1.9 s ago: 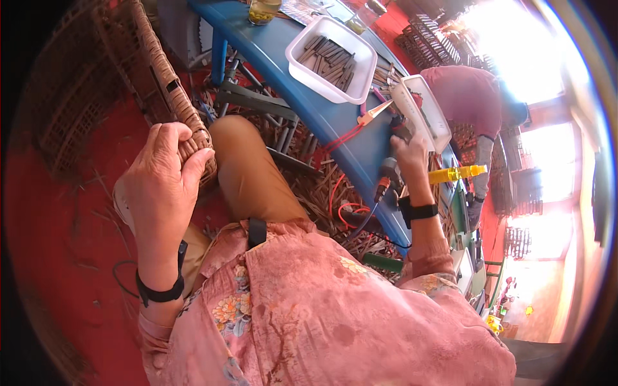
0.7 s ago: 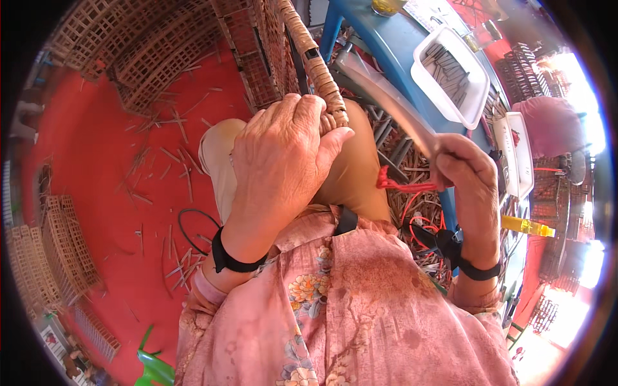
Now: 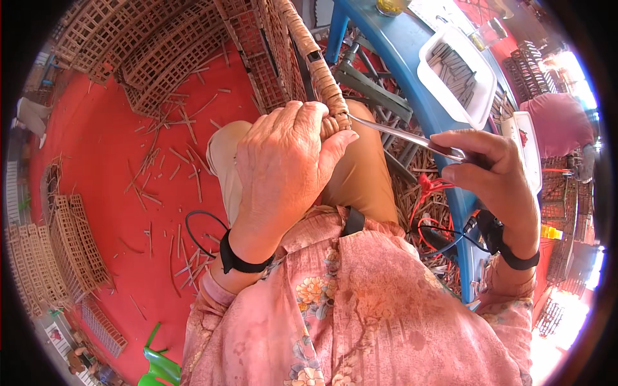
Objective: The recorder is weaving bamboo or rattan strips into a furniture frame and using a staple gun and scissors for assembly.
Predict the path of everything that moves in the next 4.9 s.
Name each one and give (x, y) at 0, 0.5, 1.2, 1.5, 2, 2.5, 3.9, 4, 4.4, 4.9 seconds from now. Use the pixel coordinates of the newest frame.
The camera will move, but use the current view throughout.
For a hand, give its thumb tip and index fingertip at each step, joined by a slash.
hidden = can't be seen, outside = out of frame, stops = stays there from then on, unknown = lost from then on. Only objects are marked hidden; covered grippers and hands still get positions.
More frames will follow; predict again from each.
woven rattan furniture frame: (282, 56) (283, 56) (278, 55) (286, 46) (297, 74) (297, 74) (270, 77) (259, 72) (239, 93) (284, 93)
metal scissors with red cord: (420, 141) (432, 125) (391, 161) (412, 151) (477, 147) (475, 158) stops
left hand: (350, 136)/(322, 119) (349, 137)/(326, 121) (347, 138)/(337, 113) (345, 133)/(338, 108) (328, 117)/(322, 96) (284, 127)/(277, 132) (215, 140)/(250, 133) (195, 145)/(235, 139) (97, 183)/(134, 176) (245, 110)/(194, 80)
right hand: (448, 174)/(438, 145) (464, 140)/(448, 125) (401, 199)/(407, 170) (418, 182)/(424, 157) (472, 165)/(478, 149) (467, 168)/(476, 155) (316, 157)/(324, 112) (307, 167)/(314, 117) (291, 243)/(272, 209) (393, 255)/(395, 234)

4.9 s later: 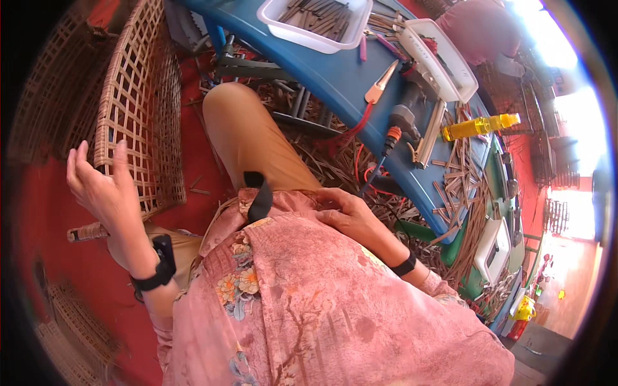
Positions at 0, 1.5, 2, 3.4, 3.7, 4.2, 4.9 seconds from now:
woven rattan furniture frame: (143, 116) (92, 157) (73, 185) (51, 187) (85, 101) (149, 69) (136, 62)
left hand: (117, 144)/(81, 140) (61, 241)/(51, 232) (88, 295)/(78, 290) unknown
right hand: (317, 213)/(316, 191) outside (120, 54)/(124, 65) (143, 99)/(152, 111) (182, 72)/(184, 87) (204, 60)/(189, 76) (207, 62)/(197, 78)

